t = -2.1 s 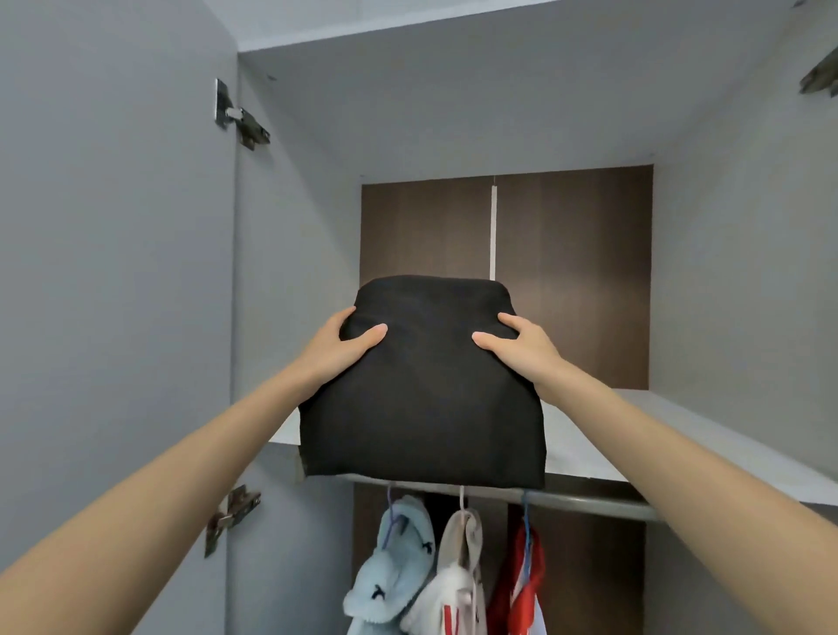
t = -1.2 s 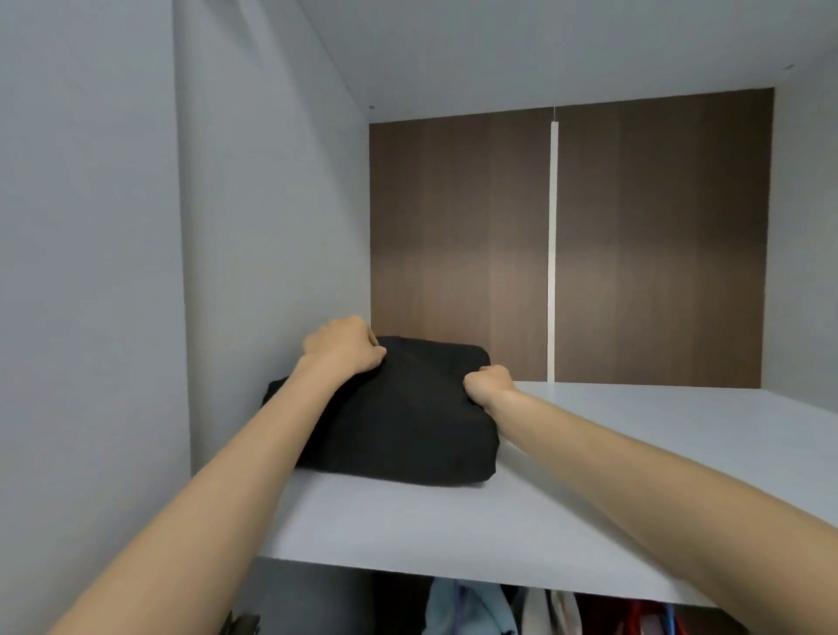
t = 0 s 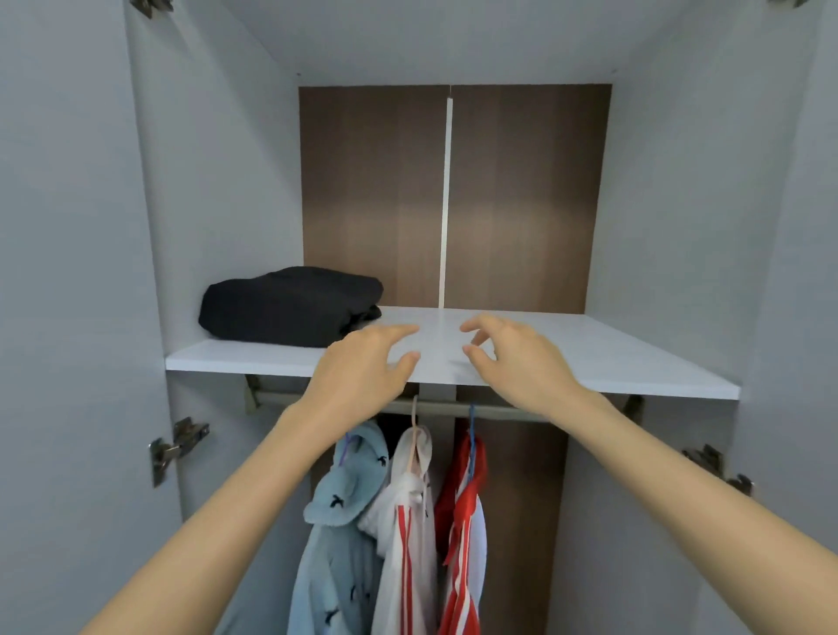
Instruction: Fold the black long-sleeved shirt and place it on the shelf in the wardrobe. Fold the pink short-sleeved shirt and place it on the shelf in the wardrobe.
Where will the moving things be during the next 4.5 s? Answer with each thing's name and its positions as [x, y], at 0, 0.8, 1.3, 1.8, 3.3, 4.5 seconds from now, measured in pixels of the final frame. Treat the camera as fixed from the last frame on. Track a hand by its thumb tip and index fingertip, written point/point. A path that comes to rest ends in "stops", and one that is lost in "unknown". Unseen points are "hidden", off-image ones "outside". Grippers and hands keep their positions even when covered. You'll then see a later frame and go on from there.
left hand: [417, 346]/[418, 314] outside unknown
right hand: [464, 341]/[460, 320] outside unknown

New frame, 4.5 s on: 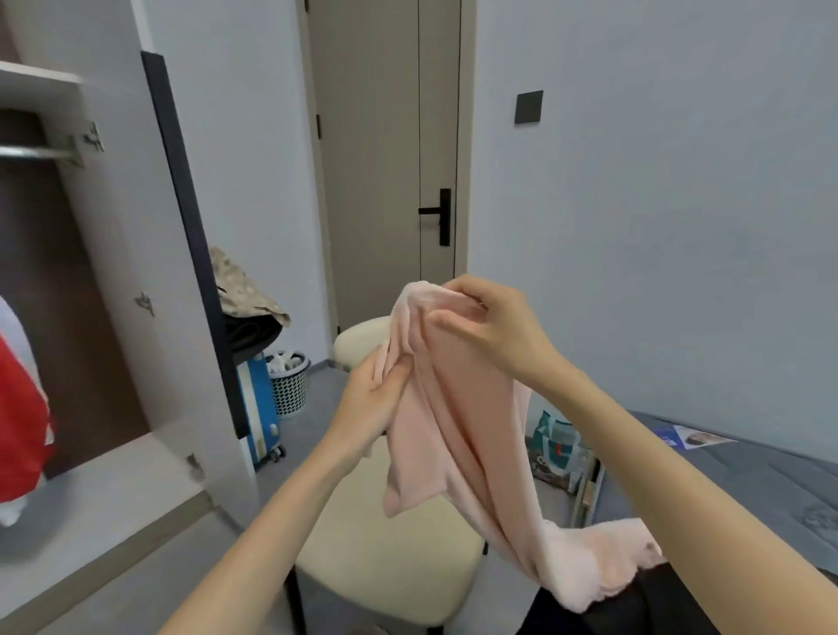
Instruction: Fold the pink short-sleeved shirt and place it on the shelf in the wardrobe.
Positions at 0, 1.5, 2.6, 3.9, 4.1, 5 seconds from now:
pink short-sleeved shirt: [471, 432] [322, 493] [301, 344] [380, 523] stops
left hand: [406, 354]/[420, 351] [225, 341]/[254, 338] [162, 230]/[179, 231] [323, 614]/[347, 611] [358, 603]/[374, 589] [430, 548]/[422, 515]
right hand: [429, 313]/[433, 306] [379, 477]/[405, 470] [363, 229]/[355, 232] [474, 554]/[478, 558] [487, 549]/[477, 560] [469, 488]/[473, 491]

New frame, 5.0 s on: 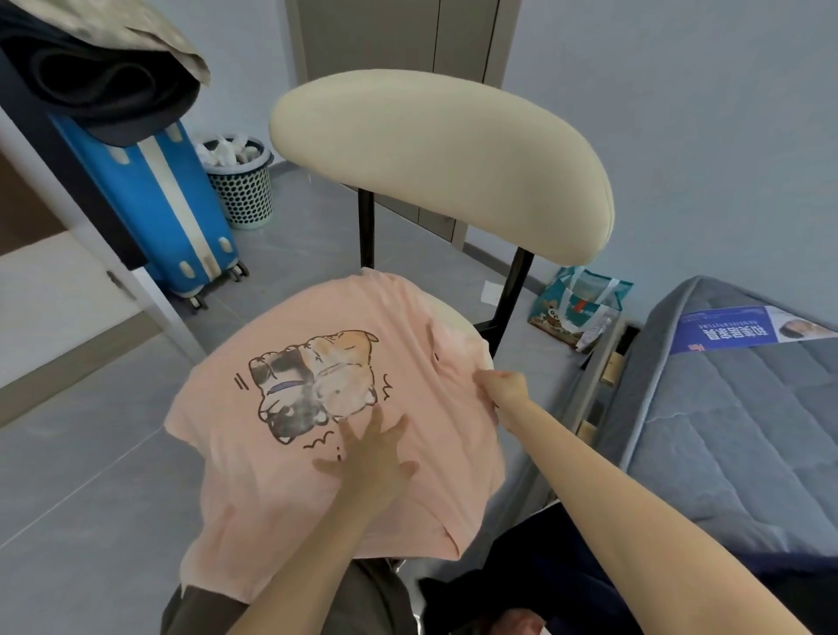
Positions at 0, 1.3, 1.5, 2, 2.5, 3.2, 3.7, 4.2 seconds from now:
pink short-sleeved shirt: [338, 412] [337, 419] [336, 420] [334, 416] [331, 415] [335, 424] [302, 455] [297, 453]
left hand: [415, 456]/[407, 408] [386, 457]/[387, 428] [382, 460]/[384, 432] [413, 406]/[391, 396] [393, 417]/[378, 427] [279, 449]/[285, 427] [121, 564]/[136, 529] [129, 580]/[139, 559]
right hand: [477, 375]/[484, 383] [461, 431]/[439, 383] [473, 424]/[480, 400] [502, 431]/[503, 420] [493, 410]/[475, 396] [370, 441]/[351, 438] [209, 587]/[220, 585] [218, 525]/[216, 533]

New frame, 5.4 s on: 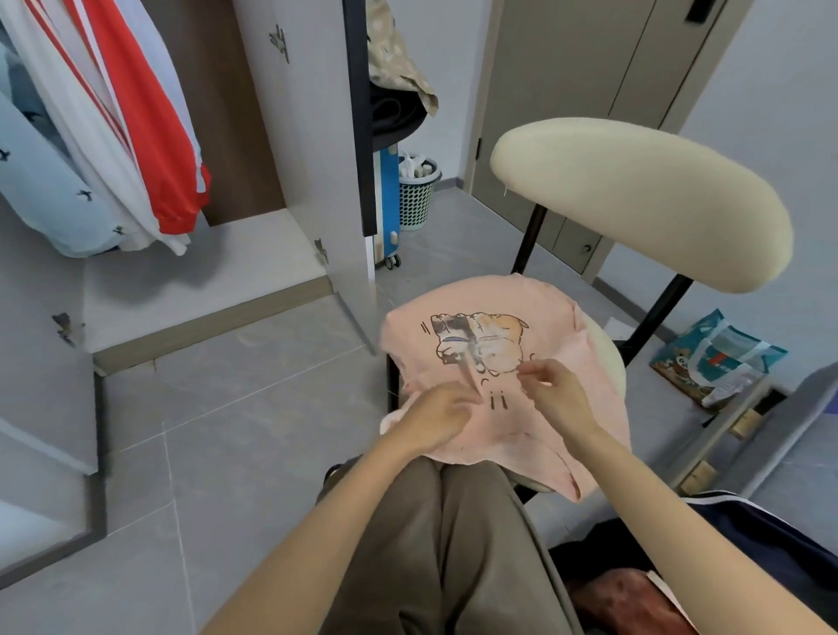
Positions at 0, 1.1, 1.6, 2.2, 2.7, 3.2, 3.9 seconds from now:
pink short-sleeved shirt: [504, 377] [498, 371] [499, 370] [505, 376] [513, 375] [521, 363] [496, 357]
left hand: [458, 414]/[479, 406] [424, 326]/[429, 324] [428, 423]/[413, 406] [430, 458]/[445, 430] [437, 431]/[449, 435] [432, 405]/[440, 405] [405, 353]/[410, 352]
right hand: [525, 375]/[516, 368] [492, 379]/[496, 378] [512, 416]/[498, 415] [547, 485]/[532, 451] [597, 497]/[587, 473] [616, 450]/[615, 454] [588, 378]/[586, 376]

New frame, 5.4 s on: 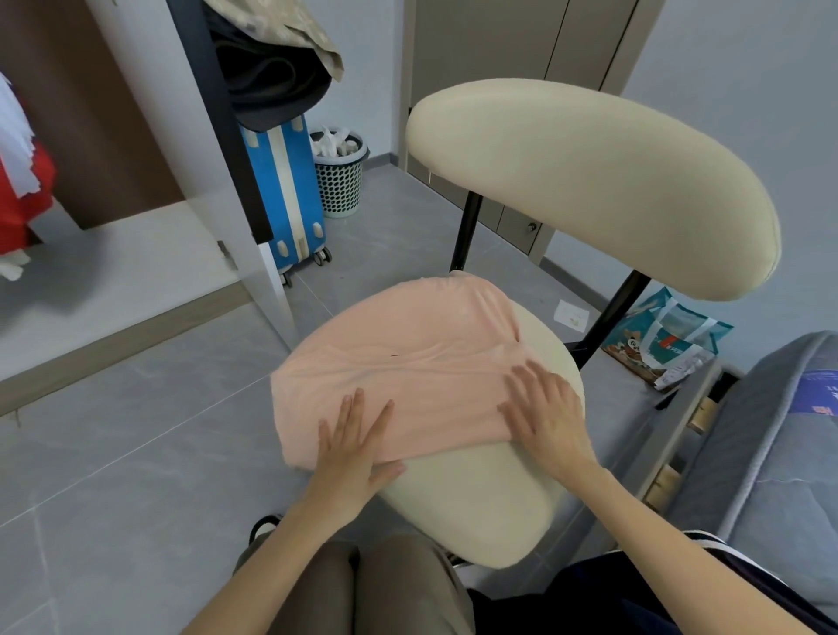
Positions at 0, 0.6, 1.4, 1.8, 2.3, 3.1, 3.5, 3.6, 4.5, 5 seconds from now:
pink short-sleeved shirt: [412, 373] [412, 370] [470, 427] [485, 458] [448, 424] [457, 430] [452, 429] [451, 433] [464, 441] [448, 425]
left hand: [402, 461]/[378, 397] [336, 452]/[375, 401] [477, 490]/[475, 474] [387, 490]/[406, 458] [362, 410]/[359, 403] [332, 456]/[334, 461] [431, 504]/[410, 446] [467, 517]/[457, 456] [423, 434]/[376, 465] [478, 477]/[466, 429]
right hand: [509, 404]/[516, 371] [536, 426]/[505, 389] [723, 480]/[703, 447] [669, 477]/[664, 438] [570, 381]/[556, 353] [641, 398]/[639, 418] [587, 442]/[595, 406] [548, 447]/[536, 407] [605, 392]/[610, 414] [502, 435]/[493, 399]

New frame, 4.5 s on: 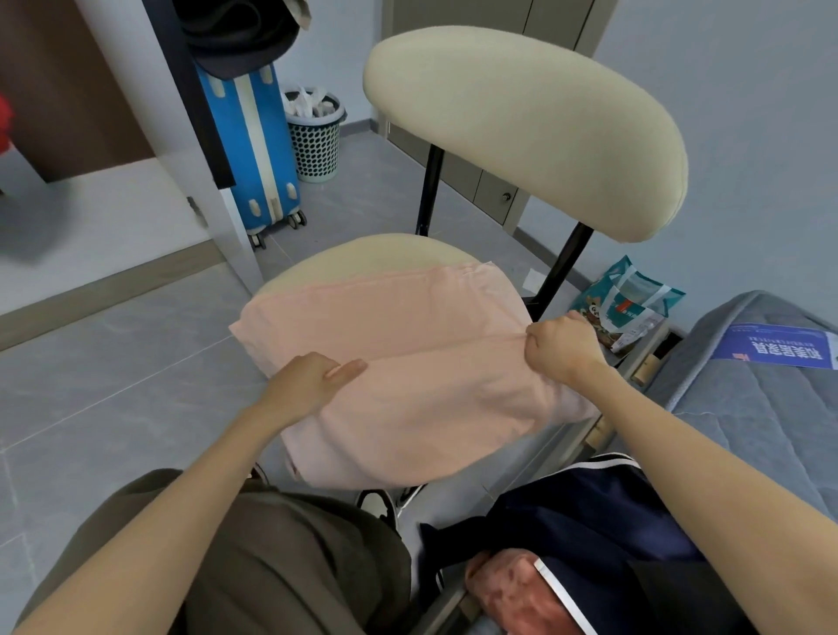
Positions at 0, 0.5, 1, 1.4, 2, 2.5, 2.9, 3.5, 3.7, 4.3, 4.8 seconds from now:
pink short-sleeved shirt: [406, 369] [394, 358] [396, 360] [400, 363] [410, 367] [416, 380] [410, 348] [399, 334] [399, 336] [404, 337] [395, 336]
left hand: [366, 359]/[320, 384] [419, 403]/[410, 361] [428, 450]/[410, 393] [426, 491]/[415, 413] [379, 453]/[414, 387] [329, 439]/[355, 410] [302, 328]/[317, 314] [385, 350]/[377, 319] [342, 349]/[341, 318] [294, 375]/[279, 401] [239, 379]/[250, 374]
right hand: [539, 330]/[543, 350] [444, 368]/[439, 337] [497, 379]/[525, 355] [499, 398]/[533, 398] [518, 373]/[548, 345] [549, 406]/[567, 362] [526, 318]/[541, 287] [446, 340]/[446, 317] [464, 342]/[473, 318] [367, 392]/[343, 361] [344, 370]/[338, 355]

